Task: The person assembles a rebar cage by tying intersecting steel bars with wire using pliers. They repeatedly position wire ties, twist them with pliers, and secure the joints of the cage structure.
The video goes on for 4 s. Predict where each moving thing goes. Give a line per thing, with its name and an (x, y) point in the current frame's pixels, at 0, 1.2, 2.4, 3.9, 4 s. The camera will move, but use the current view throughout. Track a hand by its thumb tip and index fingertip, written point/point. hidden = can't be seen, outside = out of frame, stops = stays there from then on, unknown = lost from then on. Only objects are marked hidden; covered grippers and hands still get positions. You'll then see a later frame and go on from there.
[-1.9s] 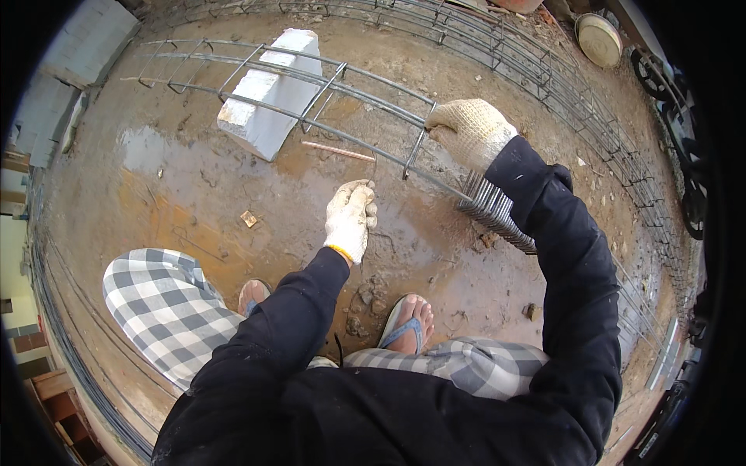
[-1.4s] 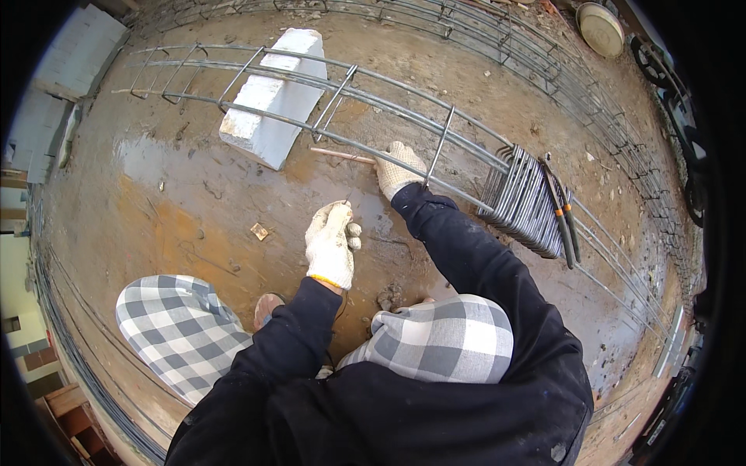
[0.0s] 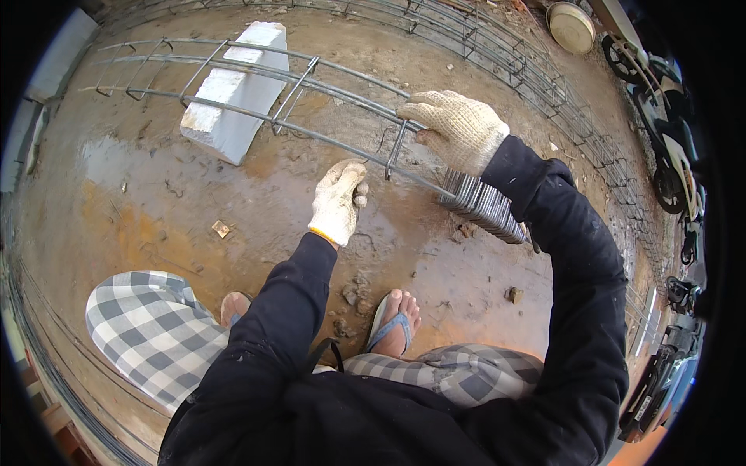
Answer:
thin tie wire: (359, 169) (380, 166) (385, 168) stops
thin wooden measuring stick: (384, 139) hidden (495, 172) stops
left hand: (355, 169)/(355, 162) (384, 175)/(375, 166) (384, 176)/(379, 173) stops
right hand: (424, 131)/(410, 113) (397, 140)/(399, 133) (409, 203)/(402, 185) (403, 160)/(405, 154) (403, 160)/(405, 155)

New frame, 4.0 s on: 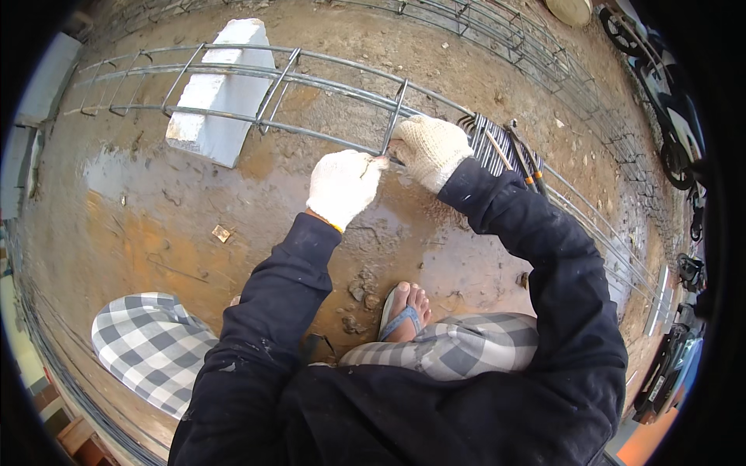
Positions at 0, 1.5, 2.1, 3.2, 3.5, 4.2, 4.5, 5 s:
long pliers with black and orange handles: (530, 172) (530, 172) (530, 172) (530, 172) (530, 172) (528, 178) (533, 172) (576, 172)
thin tie wire: (382, 160) (357, 185) (349, 187) hidden hidden (360, 197) (379, 165) (379, 255)
left hand: (382, 162)/(372, 167) (379, 187)/(389, 180) (374, 180)/(387, 180) (387, 180)/(380, 177) (395, 200)/(390, 193) (348, 197)/(353, 191) (361, 170)/(371, 166) (394, 186)/(408, 185)
right hand: (399, 148)/(402, 143) (392, 211)/(394, 193) (364, 154)/(362, 160) (316, 234)/(301, 223) (301, 223)/(290, 210) (532, 216)/(548, 181) (534, 208)/(550, 171) (576, 207)/(590, 173)

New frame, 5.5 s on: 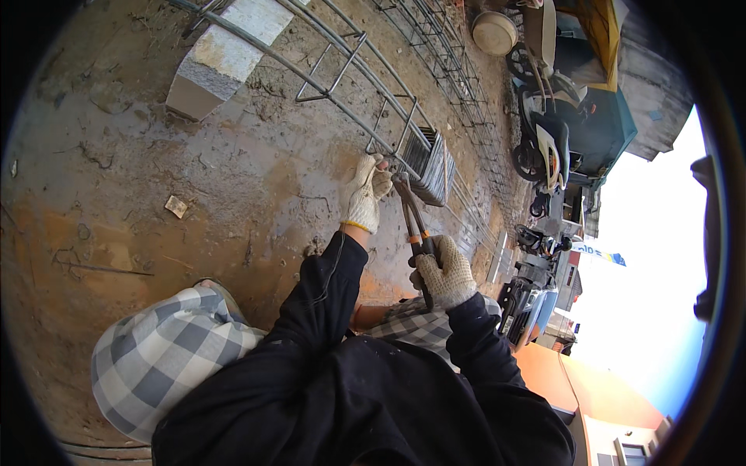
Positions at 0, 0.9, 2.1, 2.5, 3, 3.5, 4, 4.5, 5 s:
long pliers with black and orange handles: (416, 231) (414, 206) (417, 210) (425, 211) (433, 212) (427, 221) (455, 212) stops
thin tie wire: (343, 236) (358, 239) (402, 174) (417, 176) (457, 226) (442, 193) hidden hidden hidden
left hand: (365, 159)/(374, 157) (378, 164)/(402, 165) (390, 161)/(410, 166) (399, 162)/(427, 167) (408, 169)/(426, 170) (424, 180)/(443, 185) (447, 170)/(456, 172) (446, 173)/(452, 179) (447, 173)/(449, 178)
right hand: (420, 258)/(423, 249) (441, 220)/(439, 221) (435, 225)/(432, 233) (445, 225)/(440, 221) (434, 269)/(461, 219) (424, 273)/(433, 239) (459, 256)/(484, 217) (454, 251)/(442, 241) (449, 256)/(452, 251)

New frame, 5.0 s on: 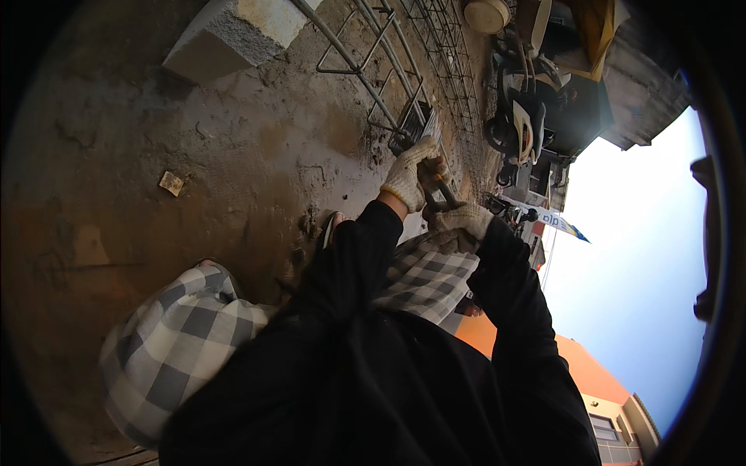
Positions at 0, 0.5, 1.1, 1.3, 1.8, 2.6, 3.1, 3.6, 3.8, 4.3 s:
long pliers with black and orange handles: (434, 184) (437, 180) (447, 183) (441, 185) (431, 182) (433, 181) (444, 173) (441, 177) (438, 181) (413, 186)
left hand: (431, 143)/(433, 148) (432, 141)/(432, 149) (427, 138)/(430, 144) (432, 141)/(434, 150) (424, 149)/(427, 149) (427, 151)/(433, 151) (430, 145)/(429, 152) (429, 142)/(430, 151) (427, 143)/(424, 152) (420, 201)/(411, 187)
right hand: (431, 223)/(433, 219) (438, 216)/(427, 216) (451, 226)/(476, 186) (431, 226)/(447, 200) (442, 209)/(440, 195) (447, 209)/(446, 203) (444, 220)/(469, 188) (443, 224)/(456, 196) (436, 224)/(455, 200) (411, 223)/(411, 219)

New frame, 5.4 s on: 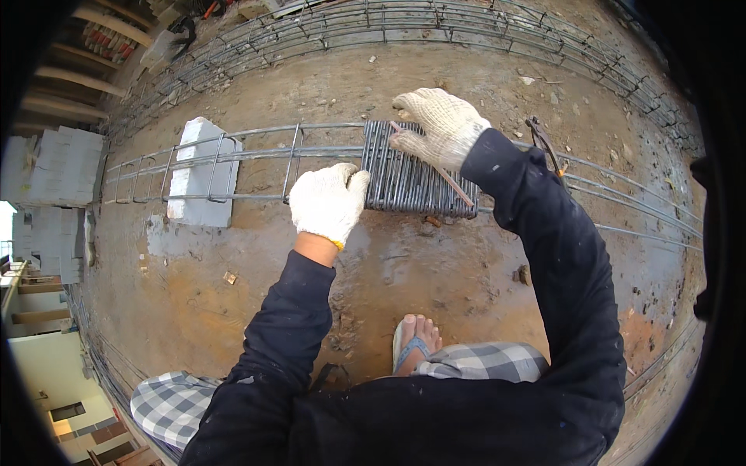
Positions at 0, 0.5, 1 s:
thin wooden measuring stick: (441, 170) (450, 159) (490, 170)
stack of steel stirrups: (417, 175) (435, 180) (478, 178)
single rectangular steel stirrup: hidden (394, 161) (411, 157)
left hand: (365, 174)/(353, 176) (402, 182)/(401, 185) (417, 182)/(419, 186)
right hand: (400, 138)/(409, 104) (383, 143)/(400, 134) (482, 161)/(497, 144)

